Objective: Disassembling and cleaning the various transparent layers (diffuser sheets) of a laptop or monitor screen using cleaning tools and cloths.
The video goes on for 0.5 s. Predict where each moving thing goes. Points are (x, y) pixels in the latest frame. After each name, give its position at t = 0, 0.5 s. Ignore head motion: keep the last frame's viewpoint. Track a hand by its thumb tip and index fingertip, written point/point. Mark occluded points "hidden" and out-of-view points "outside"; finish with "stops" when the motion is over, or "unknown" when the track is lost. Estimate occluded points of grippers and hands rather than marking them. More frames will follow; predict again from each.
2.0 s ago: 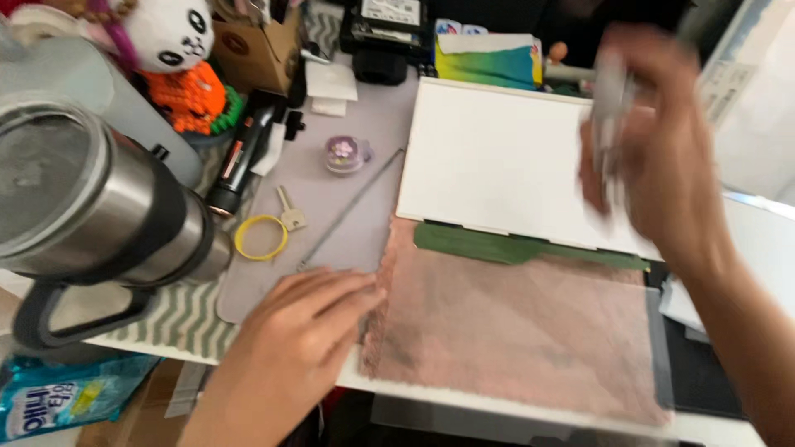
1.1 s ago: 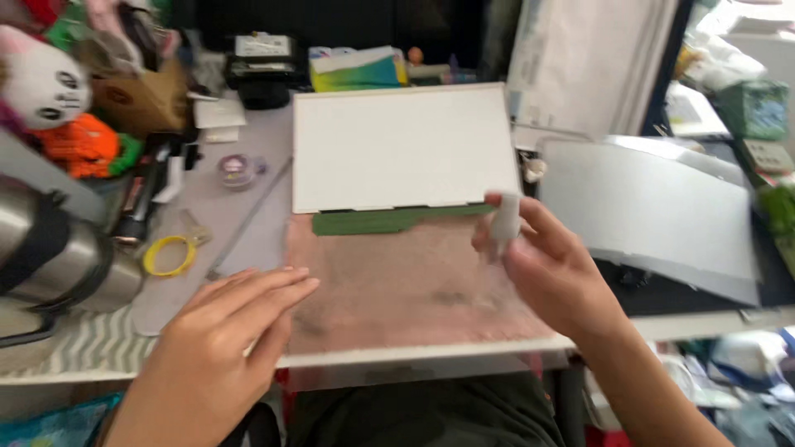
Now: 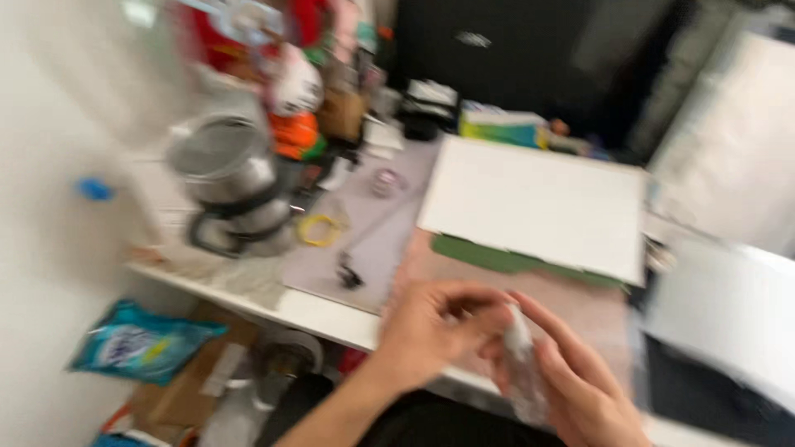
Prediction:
small clear spray bottle: (523, 366) (538, 335)
left hand: (513, 318)/(516, 308) (407, 242)/(422, 240)
right hand: (544, 345)/(517, 297) (526, 333)/(519, 286)

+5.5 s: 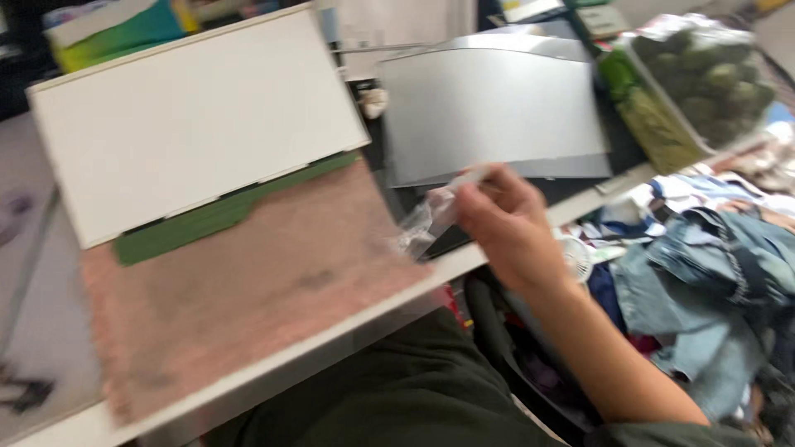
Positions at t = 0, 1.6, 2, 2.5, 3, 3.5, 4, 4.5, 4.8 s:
small clear spray bottle: (432, 219) outside outside outside outside stops
translucent diffuser sheet: (273, 317) (273, 317) (273, 317) (273, 317) (266, 307) (268, 314) (274, 316) (197, 315) (92, 350)
left hand: (129, 409)/(138, 418) outside outside outside (129, 365)/(84, 344) (162, 373)/(123, 363) (128, 409)/(95, 404) outside outside

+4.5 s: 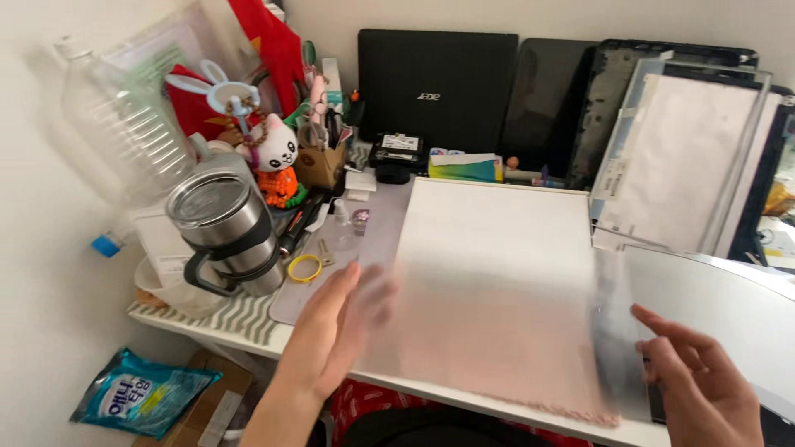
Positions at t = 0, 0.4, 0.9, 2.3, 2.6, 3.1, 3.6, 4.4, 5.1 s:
translucent diffuser sheet: (497, 317) (450, 303) (442, 306) (478, 353) (472, 349) (470, 354) (472, 354) (471, 353) (480, 353)
small crumpled tissue wad: (615, 272) (615, 272) (615, 272) (618, 269) (602, 322) (547, 356) (529, 336) (566, 323) (526, 334)
left hand: (353, 272)/(370, 277) (326, 240)/(431, 234) (336, 250)/(438, 239) (374, 309)/(412, 289) (373, 300)/(407, 292) (378, 301)/(407, 289) (377, 301)/(407, 290) (376, 299)/(410, 286) (368, 303)/(401, 291)
right hand: (650, 343)/(641, 331) (608, 324)/(592, 320) (602, 325)/(593, 317) (608, 282)/(600, 255) (593, 311)/(595, 301) (540, 359)/(550, 353) (540, 338)/(547, 332) (554, 323)/(559, 313) (516, 337)/(521, 323)

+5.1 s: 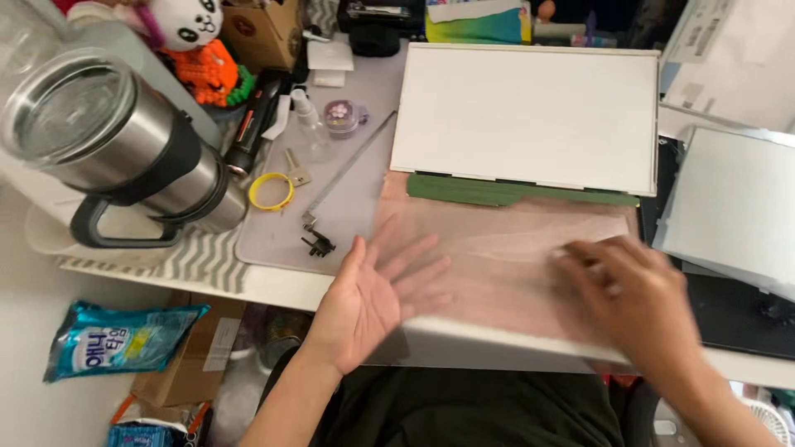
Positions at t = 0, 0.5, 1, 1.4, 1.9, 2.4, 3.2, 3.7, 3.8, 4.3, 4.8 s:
translucent diffuser sheet: (503, 283) (498, 282) (494, 279) (482, 281) (484, 282) (492, 285) (478, 287) (487, 283) (489, 284) (493, 290) (492, 291)
small crumpled tissue wad: (562, 257) (599, 253) (587, 290) (595, 299) (564, 302) (572, 241) (518, 223) (446, 279) (475, 252) (409, 248) (413, 278)
left hand: (357, 238)/(400, 215) (363, 240)/(404, 221) (383, 238)/(419, 218) (375, 237)/(415, 219) (372, 237)/(414, 217) (368, 239)/(405, 221) (354, 237)/(392, 213) stops
right hand: (552, 264)/(557, 246) (587, 262)/(592, 255) (623, 289)/(614, 277) (610, 309)/(606, 294) (571, 301)/(563, 289) (570, 254)/(569, 247) (526, 226)/(535, 224) (449, 276)/(460, 274) (458, 270)/(469, 267) (419, 252)/(432, 251) (412, 275)/(418, 273)

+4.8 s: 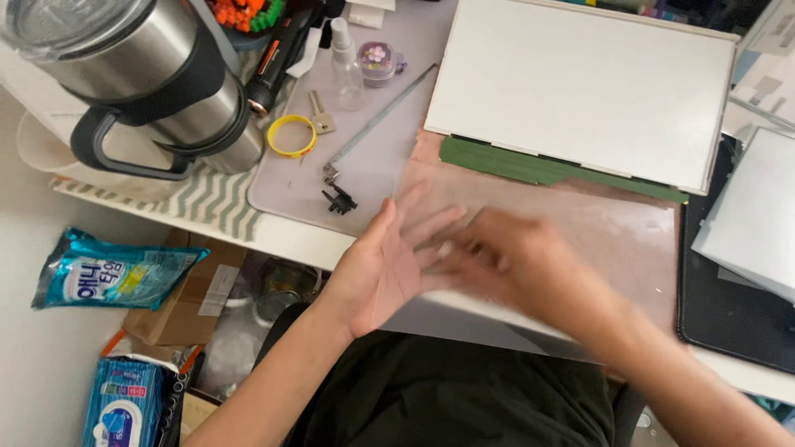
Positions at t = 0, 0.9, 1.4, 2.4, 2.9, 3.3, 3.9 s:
small crumpled tissue wad: (447, 251) (403, 169) (411, 173) (391, 297) (400, 266) (406, 244) (418, 285)
left hand: (389, 198)/(427, 178) (369, 194)/(439, 185) (353, 192)/(428, 184) (387, 198)/(422, 177) (393, 193)/(426, 172) (397, 193)/(433, 169) (390, 195)/(424, 175)
right hand: (447, 248)/(454, 246) (395, 187)/(396, 175) (398, 199)/(398, 194) (396, 310)/(401, 301) (435, 242)/(444, 241) (437, 237)/(429, 243) (453, 236)/(457, 242)

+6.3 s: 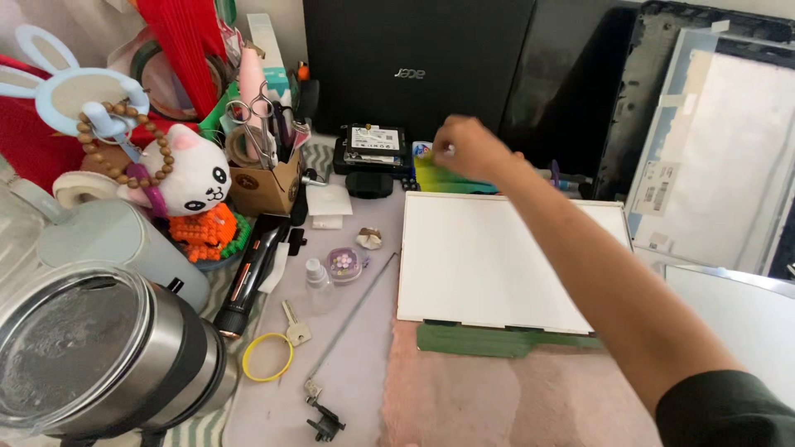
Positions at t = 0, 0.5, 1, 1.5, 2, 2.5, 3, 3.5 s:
translucent diffuser sheet: (515, 404) (515, 404) (515, 404) (513, 425) (534, 435) (521, 422) (506, 418) (496, 420)
yellow-blue microfiber cloth with white back: (457, 171) (588, 88) (767, 364) outside outside outside outside (588, 441)
right hand: (438, 158)/(440, 154) (669, 36)/(684, 52) outside/(759, 352) outside outside outside outside/(425, 394) outside/(539, 384)

